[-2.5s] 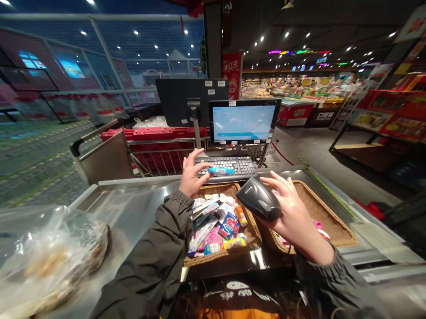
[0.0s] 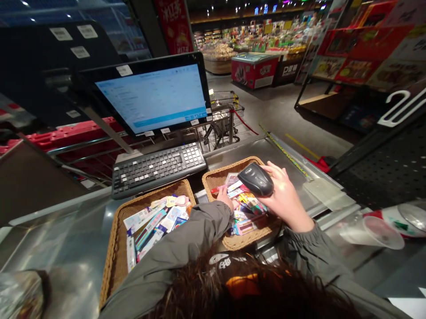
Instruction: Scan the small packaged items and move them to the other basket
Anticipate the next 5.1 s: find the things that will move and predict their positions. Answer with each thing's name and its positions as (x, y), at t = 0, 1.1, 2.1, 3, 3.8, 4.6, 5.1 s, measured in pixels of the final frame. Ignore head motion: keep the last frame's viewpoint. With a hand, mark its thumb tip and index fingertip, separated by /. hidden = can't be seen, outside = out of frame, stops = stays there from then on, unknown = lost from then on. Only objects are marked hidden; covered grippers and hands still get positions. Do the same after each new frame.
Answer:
black handheld barcode scanner: (256, 179) (232, 197) (190, 232) (183, 224) (245, 197) (265, 174) (264, 171)
pink pack of striped candy sticks: (223, 191) (194, 181) (148, 195) (162, 206) hidden (171, 205) (171, 205)
left hand: (238, 211)/(236, 206) (186, 191)/(180, 183) (138, 211)/(131, 198) (157, 214)/(155, 207) (192, 209)/(189, 195) (219, 181)/(219, 179) (218, 180)/(218, 179)
right hand: (254, 192)/(254, 179) (231, 210)/(231, 195) (191, 248)/(188, 230) (183, 240)/(182, 221) (240, 210)/(244, 194) (260, 186)/(264, 171) (258, 182)/(262, 164)

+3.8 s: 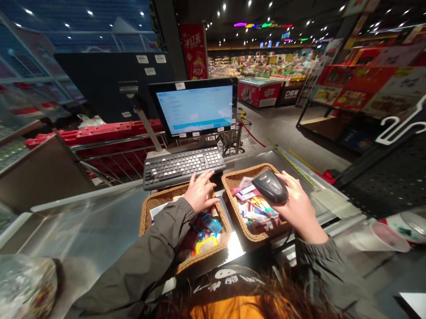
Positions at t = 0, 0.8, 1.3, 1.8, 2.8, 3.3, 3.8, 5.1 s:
black handheld barcode scanner: (270, 188) (284, 173) (283, 170) (284, 174) (242, 193) (230, 198) (223, 200) (276, 185)
long pink and red candy tube: hidden hidden hidden (239, 169) (195, 175) (182, 180) (180, 190) (168, 202)
left hand: (219, 200)/(215, 188) (236, 182)/(235, 181) (235, 181)/(235, 180) (232, 169)/(229, 168) (171, 186)/(175, 186) (157, 191)/(163, 188) (165, 196)/(168, 194) (216, 202)/(213, 193)
right hand: (266, 198)/(268, 186) (281, 182)/(283, 170) (279, 179)/(282, 165) (280, 184)/(282, 173) (242, 204)/(238, 186) (229, 210)/(227, 194) (223, 213)/(221, 199) (272, 195)/(275, 185)

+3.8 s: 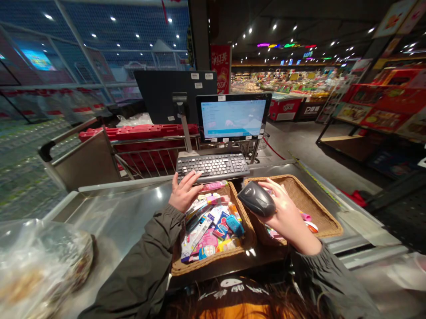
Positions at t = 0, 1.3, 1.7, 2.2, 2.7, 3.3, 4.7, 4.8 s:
black handheld barcode scanner: (256, 199) (309, 193) (325, 192) (318, 181) (317, 181) (317, 188) (260, 212) (259, 212)
long pink and red candy tube: (211, 187) (197, 197) stops
flat colourful printed packet: hidden (265, 202) (265, 202) (265, 202) (268, 202) (262, 190) (233, 165) (232, 166)
left hand: (200, 190)/(202, 189) (243, 203)/(240, 194) (269, 205)/(263, 196) (263, 209)/(261, 197) (266, 211)/(262, 198) (261, 196)/(257, 184) (216, 178)/(213, 165) (215, 178)/(211, 165)
right hand: (257, 211)/(255, 198) (304, 202)/(307, 192) (319, 201)/(322, 191) (314, 189)/(316, 177) (312, 189)/(316, 175) (313, 196)/(314, 184) (264, 223)/(256, 206) (264, 223)/(254, 206)

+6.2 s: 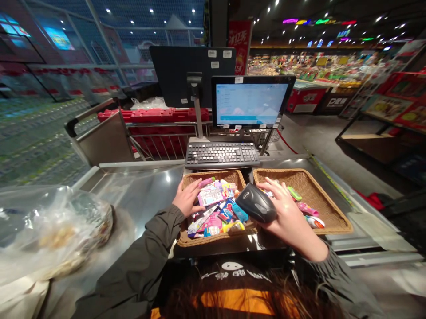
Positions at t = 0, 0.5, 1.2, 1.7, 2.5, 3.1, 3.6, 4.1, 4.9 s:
black handheld barcode scanner: (256, 204) (301, 197) (344, 195) (339, 181) (338, 181) (332, 181) (293, 188) (276, 191) (281, 195)
flat colourful printed packet: (215, 192) (218, 202) stops
slim white and purple packet: hidden hidden hidden hidden (278, 188) (295, 160) (254, 156) (236, 156) (218, 175)
left hand: (204, 207)/(204, 190) (205, 207)/(210, 188) (275, 207)/(275, 204) (277, 192)/(272, 187) (283, 186)/(281, 187) (279, 155)/(277, 157) (237, 155)/(239, 155) (219, 158)/(222, 157) (211, 184)/(209, 181)
right hand: (257, 216)/(255, 202) (299, 207)/(298, 196) (338, 203)/(340, 193) (333, 189)/(339, 174) (332, 189)/(335, 181) (327, 189)/(330, 177) (293, 196)/(290, 184) (276, 200)/(273, 183) (282, 205)/(278, 190)

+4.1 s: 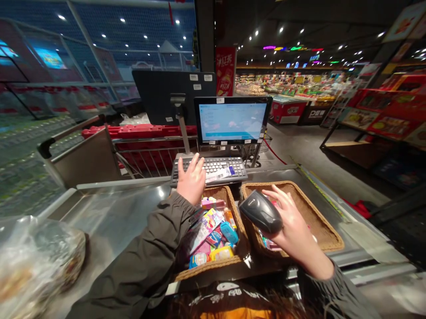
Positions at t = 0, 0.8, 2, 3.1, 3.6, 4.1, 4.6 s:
black handheld barcode scanner: (261, 213) (267, 217) (347, 209) (338, 207) (338, 206) (336, 207) (302, 199)
slim white and purple packet: (220, 175) (205, 194) (200, 201) stops
yellow wrapped candy skewer: hidden hidden hidden hidden hidden (274, 201) (244, 166)
left hand: (202, 179)/(207, 177) (198, 205)/(196, 201) (278, 231)/(280, 225) unknown
right hand: (262, 223)/(257, 205) (269, 228)/(264, 211) (342, 218)/(344, 207) (335, 216)/(335, 205) (333, 215)/(335, 204) (331, 217)/(333, 203) (304, 208)/(299, 195)

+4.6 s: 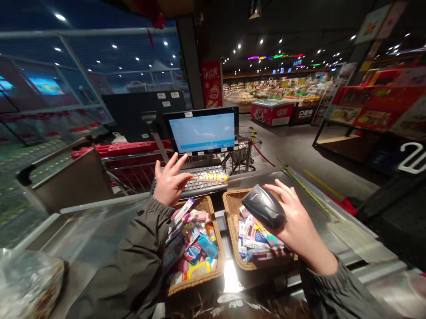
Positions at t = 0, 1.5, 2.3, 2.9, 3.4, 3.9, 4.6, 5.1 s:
black handheld barcode scanner: (264, 207) (210, 230) (247, 218) (301, 217) (308, 210) (310, 213) (255, 219) (224, 226)
yellow wrapped candy skewer: (212, 177) (171, 209) (177, 230) (177, 230) (177, 230) (177, 230) hidden hidden
teal pack of green candy sticks: (273, 237) (273, 237) (273, 237) (273, 237) (278, 237) (266, 217) (220, 188) (190, 185)
left hand: (190, 177)/(192, 179) (147, 212)/(151, 215) (165, 240)/(171, 229) (255, 240)/(254, 226) (275, 239)/(280, 229) (261, 227)/(266, 218) (208, 194)/(208, 187) (176, 194)/(178, 186)
right hand: (265, 217)/(261, 203) (210, 244)/(207, 228) (244, 231)/(247, 219) (292, 228)/(299, 216) (300, 221)/(306, 210) (304, 223)/(306, 212) (256, 229)/(253, 214) (224, 238)/(221, 222)

